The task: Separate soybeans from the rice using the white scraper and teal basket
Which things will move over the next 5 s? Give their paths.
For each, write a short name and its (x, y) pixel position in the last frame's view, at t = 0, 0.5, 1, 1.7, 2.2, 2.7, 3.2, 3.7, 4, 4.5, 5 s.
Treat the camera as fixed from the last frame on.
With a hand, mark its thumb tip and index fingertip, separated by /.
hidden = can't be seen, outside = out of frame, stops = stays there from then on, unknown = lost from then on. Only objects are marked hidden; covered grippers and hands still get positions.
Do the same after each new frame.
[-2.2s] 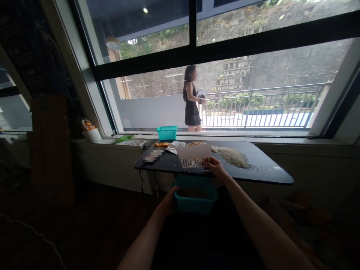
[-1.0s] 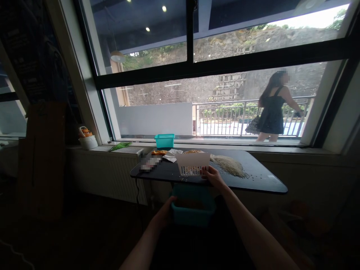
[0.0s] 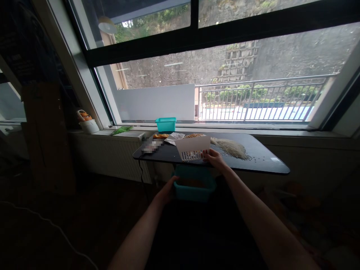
white slotted scraper: (193, 149) (197, 147) (196, 152) (214, 151) (231, 146) (225, 152) (219, 142) (212, 144) (210, 144) (220, 145) (216, 145)
right hand: (203, 153)/(203, 152) (204, 153)/(202, 155) (200, 161)/(200, 165) (218, 157)/(218, 163) (234, 153)/(235, 157) (228, 160)/(229, 164) (224, 144)/(223, 149) (217, 145)/(216, 149) (216, 147)/(215, 151) (224, 147)/(225, 150) (223, 148)/(222, 152)

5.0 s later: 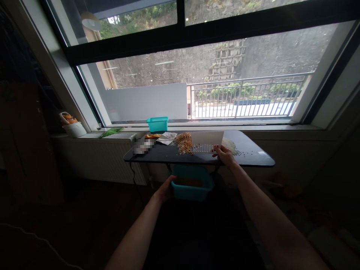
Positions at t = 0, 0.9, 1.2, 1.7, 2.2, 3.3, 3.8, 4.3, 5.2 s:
white slotted scraper: (206, 143) (199, 147) (198, 141) (195, 143) (194, 143) (188, 145) (205, 142) (204, 142) (201, 145)
right hand: (213, 145)/(213, 149) (209, 151)/(207, 153) (206, 145)/(204, 148) (202, 146)/(202, 148) (202, 145)/(201, 148) (196, 148)/(195, 149) (212, 143)/(211, 147) (211, 145)/(210, 148) (210, 148)/(209, 150)

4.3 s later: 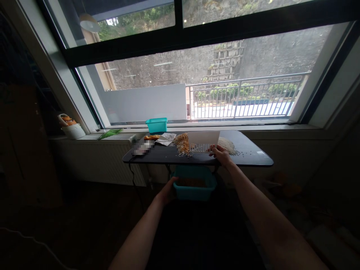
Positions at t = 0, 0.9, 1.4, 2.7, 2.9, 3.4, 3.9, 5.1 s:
white slotted scraper: (203, 143) (200, 145) (212, 149) (169, 149) (172, 150) (201, 141) (197, 143) (199, 143)
teal plastic basket: (194, 183) (192, 183) (192, 183) (169, 179) (168, 179) (187, 180) (190, 182) (191, 183)
left hand: (178, 177)/(184, 180) (176, 177)/(181, 179) (176, 176)/(181, 179) (155, 172)/(160, 173) (154, 171)/(159, 173) (171, 174)/(177, 177) (174, 176)/(178, 178) (176, 176)/(180, 179)
right hand: (210, 145)/(209, 148) (209, 148)/(208, 151) (220, 156)/(218, 159) (178, 154)/(180, 159) (181, 154)/(181, 156) (207, 145)/(207, 148) (204, 147)/(204, 149) (207, 147)/(207, 150)

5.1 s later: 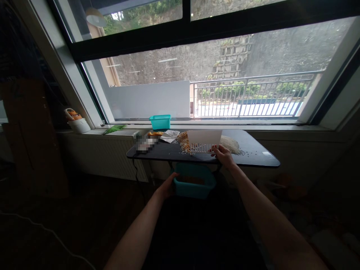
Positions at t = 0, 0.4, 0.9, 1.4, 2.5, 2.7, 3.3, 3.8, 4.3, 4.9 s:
white slotted scraper: (204, 142) (205, 141) (201, 142) (202, 142) (200, 142) (196, 142) (192, 143) (183, 144) (201, 141) (200, 141)
teal plastic basket: (193, 181) (194, 181) (194, 181) (194, 181) (188, 178) (186, 178) (187, 179) (177, 178) (193, 180) (192, 180)
left hand: (178, 173)/(183, 177) (178, 174)/(182, 177) (179, 174)/(182, 177) (179, 174)/(181, 178) (173, 172)/(178, 176) (171, 173)/(176, 175) (171, 172)/(176, 176) (163, 171)/(169, 173) (178, 173)/(181, 176) (177, 174)/(182, 176)
right hand: (212, 146)/(211, 149) (213, 145)/(213, 149) (210, 146)/(210, 149) (210, 147)/(209, 149) (210, 147)/(208, 150) (205, 147)/(203, 149) (201, 146)/(200, 149) (193, 147)/(193, 150) (209, 144)/(208, 148) (209, 145)/(208, 148)

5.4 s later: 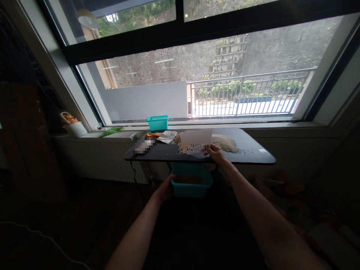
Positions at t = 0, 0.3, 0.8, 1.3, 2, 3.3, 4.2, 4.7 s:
white slotted scraper: (195, 142) (195, 140) (194, 141) (198, 141) (196, 140) (186, 146) (195, 140) (195, 139)
right hand: (204, 145)/(203, 148) (204, 144)/(203, 146) (202, 145)/(202, 147) (205, 144)/(205, 148) (204, 145)/(203, 147) (196, 149)/(195, 151) (203, 144)/(202, 147) (204, 144)/(203, 146)

